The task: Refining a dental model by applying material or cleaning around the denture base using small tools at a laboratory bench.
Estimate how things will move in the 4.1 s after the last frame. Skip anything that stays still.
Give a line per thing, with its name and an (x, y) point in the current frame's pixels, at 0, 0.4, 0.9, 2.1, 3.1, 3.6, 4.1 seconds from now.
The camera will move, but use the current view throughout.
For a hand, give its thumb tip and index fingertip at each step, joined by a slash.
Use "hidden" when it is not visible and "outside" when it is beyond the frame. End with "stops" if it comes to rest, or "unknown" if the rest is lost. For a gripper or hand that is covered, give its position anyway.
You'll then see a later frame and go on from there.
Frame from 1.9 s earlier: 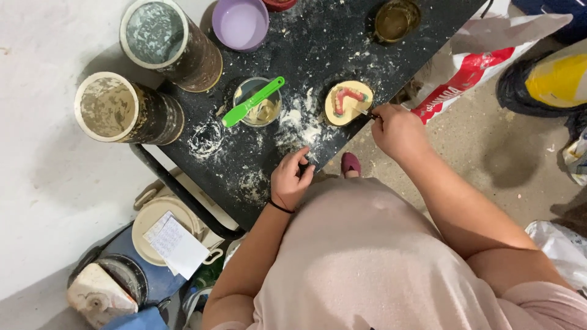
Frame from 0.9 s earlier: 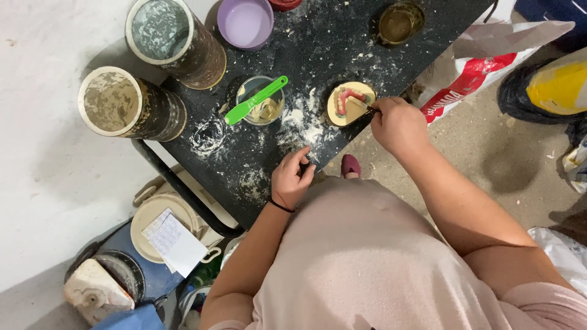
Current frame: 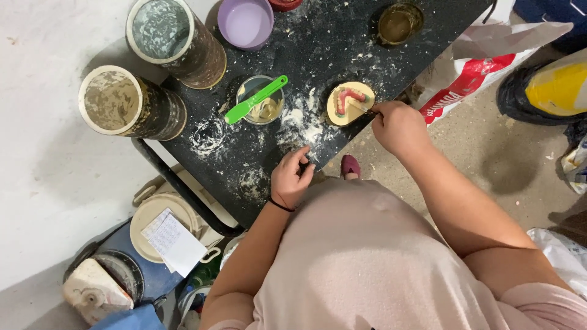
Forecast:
small metal dental spatula with dark handle: (374, 112) (371, 121) (375, 119) (376, 124) (388, 123) (371, 131) hidden
left hand: (311, 165)/(307, 147) (311, 164)/(307, 147) (312, 165)/(308, 148) (311, 165)/(307, 147) (311, 165)/(308, 148) (310, 168)/(306, 151) (274, 130)/(246, 77)
right hand: (379, 118)/(374, 111) (375, 126)/(373, 122) (380, 124)/(376, 119) (380, 131)/(376, 124) (389, 132)/(386, 122) (373, 137)/(371, 127) (294, 101)/(289, 103)

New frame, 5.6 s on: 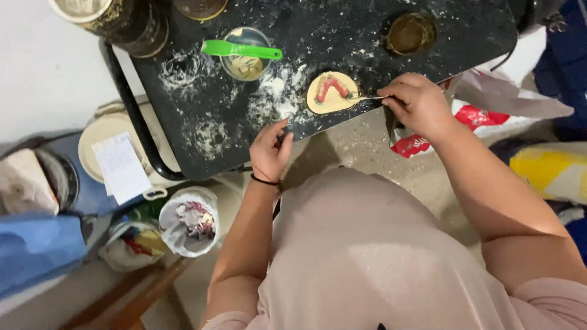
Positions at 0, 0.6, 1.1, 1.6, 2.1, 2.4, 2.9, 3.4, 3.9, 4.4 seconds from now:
small metal dental spatula with dark handle: (383, 97) (384, 85) (379, 81) (371, 75) (370, 76) (371, 78) (340, 46) (308, 57) (280, 67) (296, 71)
left hand: (289, 133)/(286, 121) (293, 135)/(288, 126) (292, 135)/(288, 128) (292, 136)/(289, 128) (292, 136)/(289, 129) (292, 136)/(289, 129) (289, 133)/(286, 126) (262, 85)/(237, 14) (268, 92)/(229, 20) (250, 83)/(227, 21)
right hand: (383, 99)/(382, 94) (378, 83)/(373, 90) (368, 82)/(363, 89) (365, 76)/(356, 88) (367, 73)/(359, 85) (372, 71)/(360, 82) (330, 49)/(326, 47) (274, 61)/(270, 64) (281, 68)/(278, 66) (289, 68)/(282, 69)

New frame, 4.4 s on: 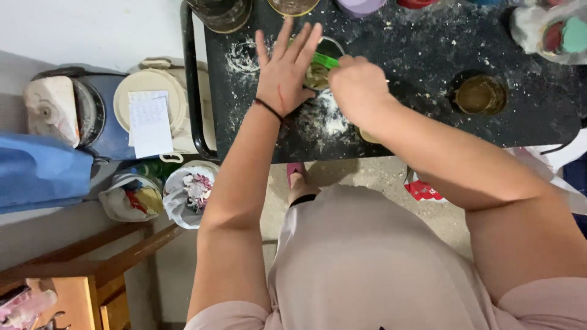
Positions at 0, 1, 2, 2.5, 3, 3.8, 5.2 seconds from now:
small metal dental spatula with dark handle: (364, 95) (397, 116) (407, 141) (394, 136) (391, 126) (403, 112) (412, 117)
left hand: (311, 90)/(318, 29) (322, 127)/(300, 94) (316, 155)/(311, 138) stops
right hand: (354, 89)/(347, 87) (401, 120)/(398, 108) (399, 139)/(397, 140) (378, 136)/(386, 141) (390, 122)/(383, 132) (403, 111)/(398, 125) (415, 112)/(401, 117)

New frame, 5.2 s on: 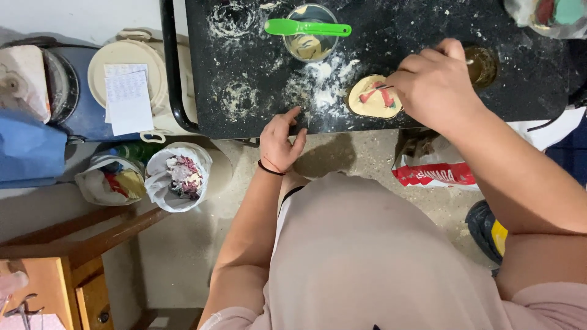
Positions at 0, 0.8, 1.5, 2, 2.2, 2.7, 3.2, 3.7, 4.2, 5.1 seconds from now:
small metal dental spatula with dark handle: (404, 82) (400, 106) (401, 104) (400, 104) (399, 103) (380, 120) (387, 121) stops
right hand: (406, 76)/(391, 82) (399, 101)/(400, 103) (401, 98)/(400, 101) (402, 96)/(405, 106) (403, 94)/(407, 105) (382, 127)/(380, 120) (390, 128)/(390, 121) stops

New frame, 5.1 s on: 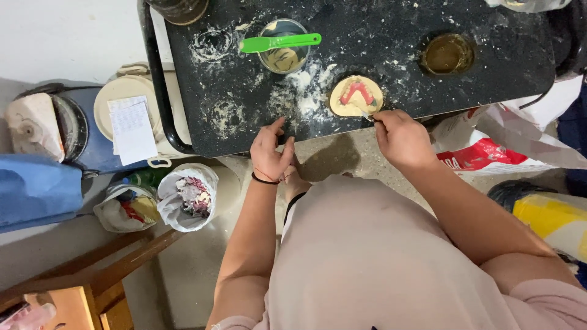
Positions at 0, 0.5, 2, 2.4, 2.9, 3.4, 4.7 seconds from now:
small metal dental spatula with dark handle: (373, 118) (376, 122) (309, 60) (321, 60) (312, 43) (300, 66) (404, 97)
left hand: (289, 136)/(282, 119) (289, 136)/(283, 119) (303, 68)/(284, 6) (310, 69)/(288, 8) (313, 79)/(285, 11) (301, 75)/(282, 13) (307, 127)/(303, 113)
right hand: (375, 125)/(375, 116) (380, 127)/(380, 117) (321, 75)/(319, 67) (323, 60)/(321, 57) (332, 37)/(325, 43) (327, 61)/(325, 71) (401, 103)/(399, 95)

